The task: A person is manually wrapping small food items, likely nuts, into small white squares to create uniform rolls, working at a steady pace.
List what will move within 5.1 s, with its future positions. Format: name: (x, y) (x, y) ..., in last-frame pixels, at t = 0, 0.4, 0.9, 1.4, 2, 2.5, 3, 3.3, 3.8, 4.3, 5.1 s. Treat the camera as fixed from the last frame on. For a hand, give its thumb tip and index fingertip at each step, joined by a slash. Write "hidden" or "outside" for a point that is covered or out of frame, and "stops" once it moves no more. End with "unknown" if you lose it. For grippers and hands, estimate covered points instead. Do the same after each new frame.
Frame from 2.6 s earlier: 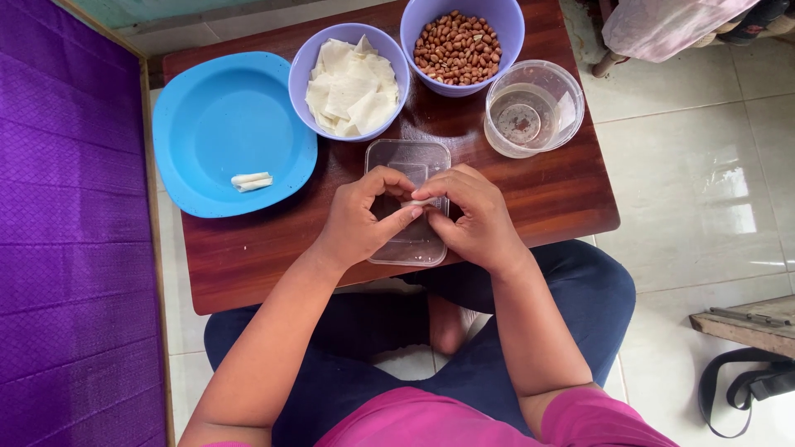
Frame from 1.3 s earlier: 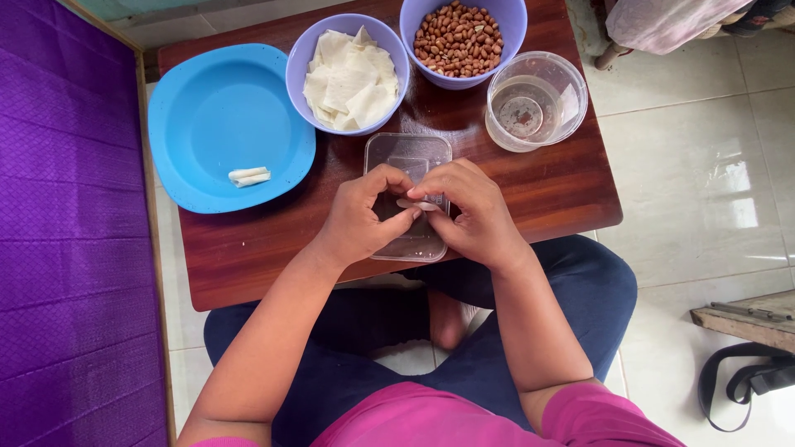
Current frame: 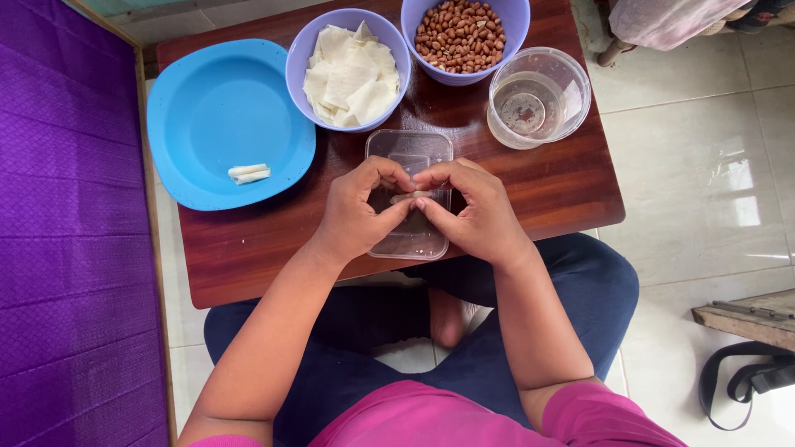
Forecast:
left hand: (416, 201)/(409, 184) (417, 201)/(408, 181) (410, 199)/(404, 174) (401, 199)/(402, 162) (408, 209)/(405, 169) (409, 207)/(401, 167) (409, 208)/(395, 165) (411, 211)/(394, 166) (411, 207)/(396, 167) (417, 205)/(412, 175) (418, 204)/(415, 181)
right hand: (415, 198)/(417, 183) (416, 196)/(418, 183) (418, 197)/(420, 185) (417, 205)/(419, 198) (410, 216)/(410, 210) (406, 213)/(409, 200) (410, 205)/(411, 188) (411, 204)/(412, 190) (414, 203)/(410, 195) (416, 199)/(416, 191) (416, 196)/(415, 183)

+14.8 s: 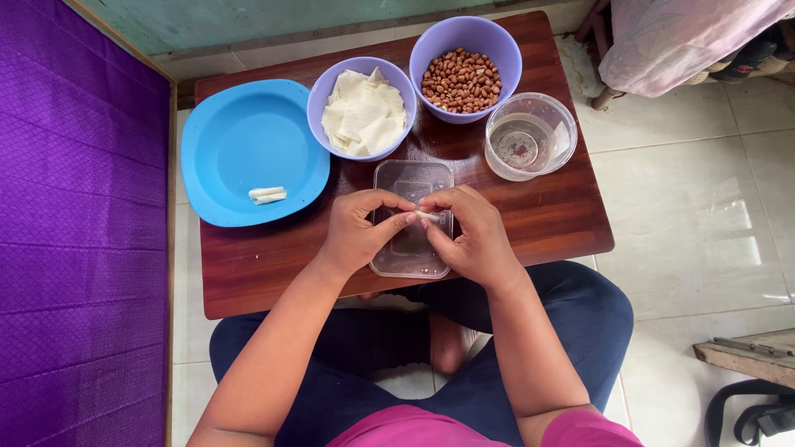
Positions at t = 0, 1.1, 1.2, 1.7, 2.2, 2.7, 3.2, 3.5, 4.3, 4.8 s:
small white dough wrapper: (426, 216) (424, 211) (424, 211) (424, 212) (426, 219) (431, 227) (524, 308) (579, 332) (615, 369) (592, 383)
left hand: (417, 215)/(415, 206) (417, 214)/(413, 204) (416, 213)/(412, 207) (418, 211)/(412, 206) (415, 215)/(411, 211) (417, 237)/(413, 230) (524, 308)/(531, 304) (573, 329)/(574, 324) (605, 369)/(610, 348) (576, 375)/(576, 361)
right hand: (422, 219)/(422, 208) (425, 215)/(424, 204) (425, 215)/(424, 205) (424, 216)/(424, 207) (420, 223)/(421, 212) (434, 233)/(436, 233) (518, 305)/(528, 306) (568, 326)/(581, 329) (612, 371)/(626, 375) (584, 382)/(597, 387)

